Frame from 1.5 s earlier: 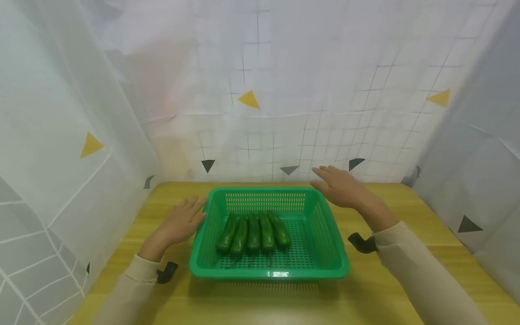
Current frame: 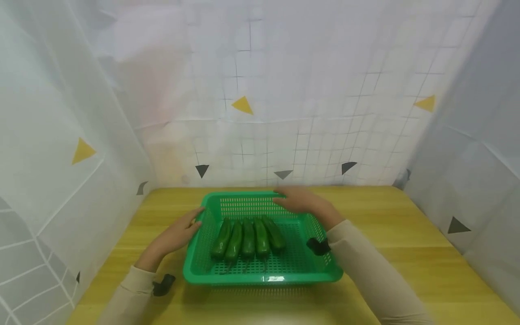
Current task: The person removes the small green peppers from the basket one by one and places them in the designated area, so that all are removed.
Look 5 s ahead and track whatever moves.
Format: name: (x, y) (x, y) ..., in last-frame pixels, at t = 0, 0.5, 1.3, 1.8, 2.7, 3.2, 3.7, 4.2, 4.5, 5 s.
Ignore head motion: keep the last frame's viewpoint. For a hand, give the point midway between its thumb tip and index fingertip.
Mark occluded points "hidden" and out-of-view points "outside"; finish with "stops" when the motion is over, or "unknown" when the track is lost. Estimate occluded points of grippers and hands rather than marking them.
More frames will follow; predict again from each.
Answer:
small green pepper: (274, 235) (274, 235) (274, 235) (275, 236) (276, 226) (280, 220) (285, 210) (292, 205) (298, 203) (313, 201)
right hand: (278, 196) (276, 204) (278, 221) (278, 223) (282, 220) (285, 211) (290, 202) (296, 196) (302, 195) (318, 193)

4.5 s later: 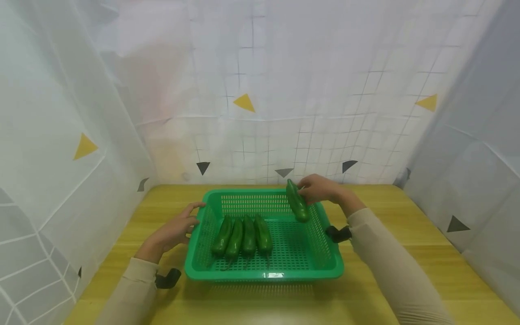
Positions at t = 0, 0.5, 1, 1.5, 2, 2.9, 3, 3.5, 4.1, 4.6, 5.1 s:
small green pepper: (297, 201) (313, 199) (324, 203) (331, 206) (340, 214) (338, 230) (338, 231) (338, 234) (336, 229) stops
right hand: (302, 193) (317, 192) (327, 195) (334, 199) (342, 208) (341, 221) (340, 221) (339, 224) (342, 216) (333, 204) (325, 193)

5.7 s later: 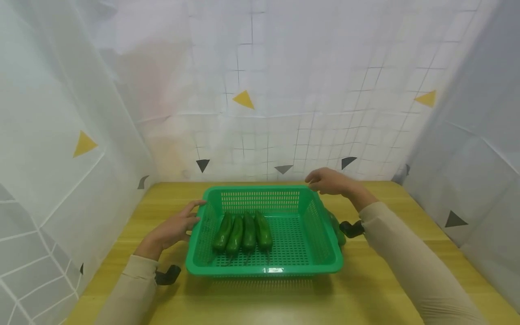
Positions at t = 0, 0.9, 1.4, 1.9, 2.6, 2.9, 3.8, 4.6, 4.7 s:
small green pepper: (263, 231) (263, 231) (263, 231) (263, 231) (263, 231) (263, 231) (265, 230) (265, 221) (265, 221)
right hand: (313, 185) (290, 191) (283, 195) (278, 203) (272, 210) (275, 215) (269, 223) (271, 213) (270, 210)

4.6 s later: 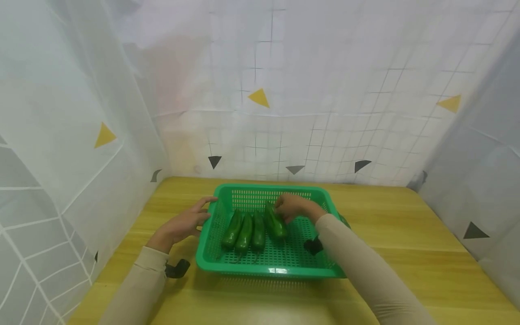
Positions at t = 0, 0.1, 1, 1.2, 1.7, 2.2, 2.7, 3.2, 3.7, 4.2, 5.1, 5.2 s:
small green pepper: (275, 221) (275, 220) (288, 204) (292, 200) (306, 197) (317, 197) (326, 199) (335, 198) (344, 204) (349, 211) (359, 224) (359, 225)
right hand: (280, 213) (280, 210) (293, 195) (298, 192) (312, 187) (322, 189) (330, 189) (339, 189) (348, 195) (354, 202) (363, 215) (363, 216)

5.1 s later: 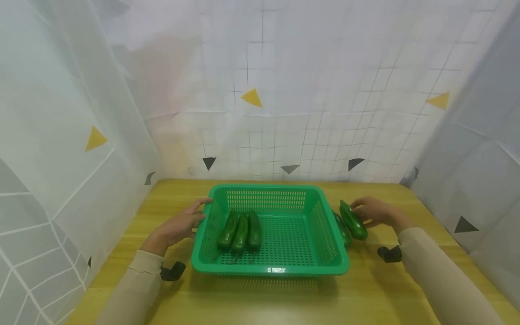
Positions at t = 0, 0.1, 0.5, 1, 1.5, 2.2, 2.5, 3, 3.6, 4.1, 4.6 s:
right hand: (357, 212) (357, 213) (359, 215) (358, 218) (359, 218) (357, 206) (351, 199) (341, 190) (332, 183) (326, 179) (314, 178)

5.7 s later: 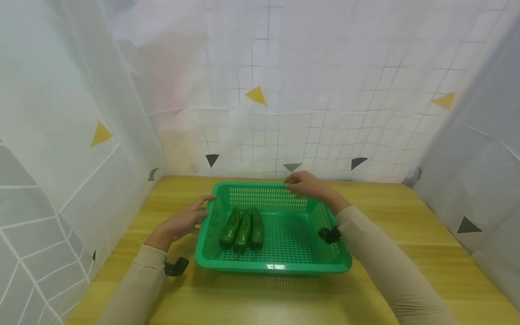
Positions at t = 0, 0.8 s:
right hand: (291, 185) (275, 198)

